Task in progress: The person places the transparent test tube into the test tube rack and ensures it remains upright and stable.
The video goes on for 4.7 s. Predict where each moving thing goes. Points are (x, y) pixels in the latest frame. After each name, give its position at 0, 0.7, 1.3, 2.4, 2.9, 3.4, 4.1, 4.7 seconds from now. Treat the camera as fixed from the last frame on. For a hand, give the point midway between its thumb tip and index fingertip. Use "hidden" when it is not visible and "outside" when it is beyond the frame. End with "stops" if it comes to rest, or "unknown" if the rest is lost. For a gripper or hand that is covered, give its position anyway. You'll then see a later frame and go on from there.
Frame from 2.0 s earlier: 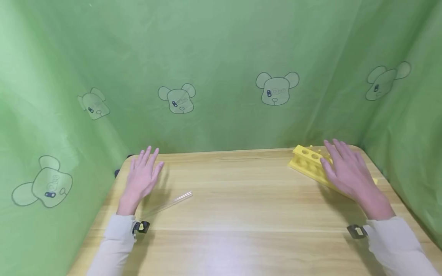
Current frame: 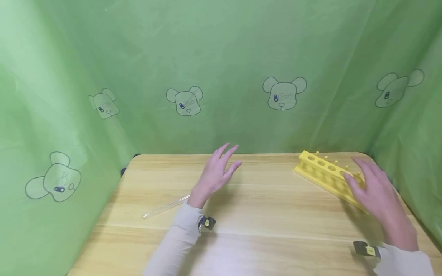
left hand: (249, 153) (272, 156) (290, 158) (310, 159) (318, 164) (324, 164) (328, 165) (330, 165)
right hand: (359, 164) (359, 170) (361, 176) (364, 181) stops

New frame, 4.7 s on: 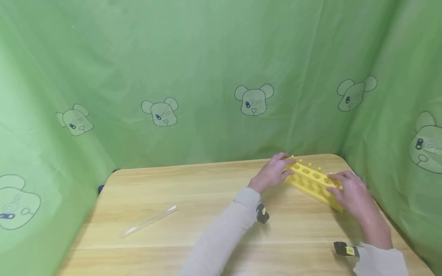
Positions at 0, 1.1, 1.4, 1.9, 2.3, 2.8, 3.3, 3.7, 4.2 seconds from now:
yellow test tube rack: (309, 182) (311, 183) (309, 182) (310, 183) (309, 183) (304, 183) (298, 182) (294, 180) (289, 180)
left hand: (304, 166) (305, 166) (304, 166) (302, 166) (300, 166) (295, 167) (290, 167) (287, 167) (281, 167)
right hand: (336, 181) (338, 182) (337, 182) (335, 182) (333, 182) (328, 181) (322, 179) (319, 178) (314, 177)

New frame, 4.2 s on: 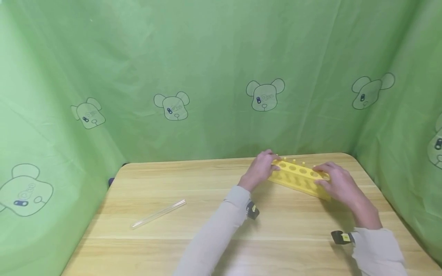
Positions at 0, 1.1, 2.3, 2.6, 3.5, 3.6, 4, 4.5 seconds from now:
yellow test tube rack: (298, 176) (286, 176) (274, 177) (270, 176) (260, 177) (259, 177) (255, 178) (250, 177)
left hand: (291, 164) (279, 165) (267, 166) (263, 167) (253, 168) (252, 169) (248, 169) (244, 170)
right hand: (323, 174) (311, 172) (298, 172) (294, 171) unknown

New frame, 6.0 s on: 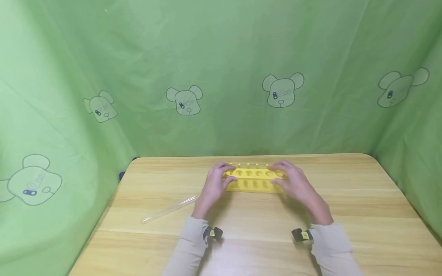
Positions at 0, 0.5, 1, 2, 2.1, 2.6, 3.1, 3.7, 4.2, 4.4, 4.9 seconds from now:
left hand: (247, 172) (244, 172) (244, 172) (242, 172) (242, 173) (239, 172) (231, 173) (220, 178) (210, 182) (207, 184) (202, 192)

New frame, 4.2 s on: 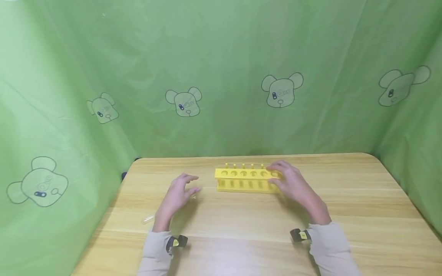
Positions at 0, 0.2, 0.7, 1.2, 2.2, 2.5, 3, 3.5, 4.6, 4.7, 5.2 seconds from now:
transparent test tube: (171, 209) (171, 209) (171, 209) (171, 209) (171, 210) (171, 210) (171, 210) (171, 208) (172, 197) (172, 195) (173, 191)
left hand: (210, 182) (207, 184) (202, 192) (200, 197) (199, 203) (199, 203) (199, 203) (198, 197) (197, 181) (197, 180) (196, 174)

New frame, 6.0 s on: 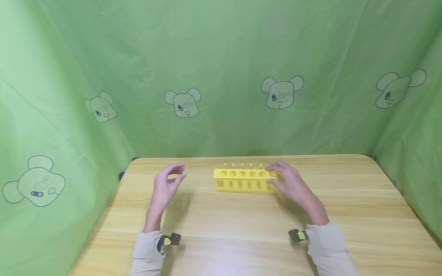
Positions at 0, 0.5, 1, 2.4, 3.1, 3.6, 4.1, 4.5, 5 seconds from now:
transparent test tube: (175, 186) (178, 183) (177, 177) (182, 166) (189, 160) (196, 155) (198, 152) (200, 151) (203, 152)
left hand: (196, 170) (198, 167) (195, 164) (195, 155) (201, 150) (206, 147) (208, 144) (210, 144) (213, 143)

